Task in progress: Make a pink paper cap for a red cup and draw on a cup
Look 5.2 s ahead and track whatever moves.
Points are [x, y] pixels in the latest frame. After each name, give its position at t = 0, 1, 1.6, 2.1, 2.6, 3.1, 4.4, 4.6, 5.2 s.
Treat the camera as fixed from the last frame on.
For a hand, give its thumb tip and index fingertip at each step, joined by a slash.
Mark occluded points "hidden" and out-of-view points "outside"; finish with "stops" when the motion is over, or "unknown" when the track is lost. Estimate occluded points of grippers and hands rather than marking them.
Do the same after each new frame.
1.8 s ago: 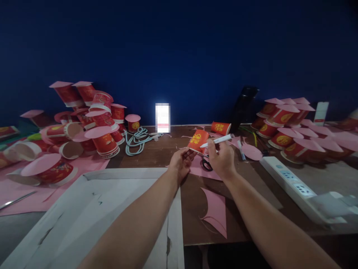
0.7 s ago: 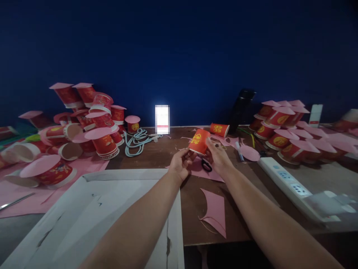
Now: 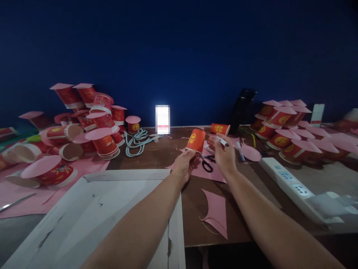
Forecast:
white marker pen: [220, 140] [210, 146] [209, 146] [209, 146] [209, 146] [209, 145] [214, 144] stops
right hand: [215, 138]/[215, 134] [205, 146]/[202, 144] [204, 146]/[201, 145] [204, 146]/[201, 145] [203, 146]/[202, 146] [204, 145]/[202, 146] [207, 144]/[205, 143] stops

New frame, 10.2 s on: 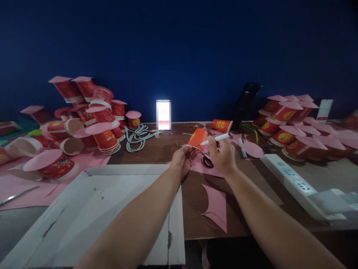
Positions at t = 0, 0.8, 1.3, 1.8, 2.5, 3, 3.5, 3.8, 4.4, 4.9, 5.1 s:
red paper cup with gold pattern: [198, 139] [196, 137] [203, 137] [203, 136] [191, 134] [193, 133] [193, 133] [193, 133] [190, 134] stops
white marker pen: [216, 139] [217, 139] [219, 140] [219, 141] [216, 143] [213, 144] [212, 144] [210, 144] [207, 144] stops
left hand: [191, 147]/[191, 146] [190, 146]/[188, 145] [193, 145]/[193, 145] [201, 147]/[201, 147] [192, 143]/[191, 144] [193, 143]/[192, 143] [194, 143]/[192, 143] [193, 144]/[192, 143] [191, 144]/[190, 145] stops
right hand: [210, 138]/[208, 141] [211, 138]/[208, 138] [208, 135]/[203, 139] [208, 135]/[204, 139] [205, 142]/[204, 138] [202, 143]/[202, 141] [202, 144]/[201, 142] [201, 143]/[200, 142] [199, 145]/[197, 143] stops

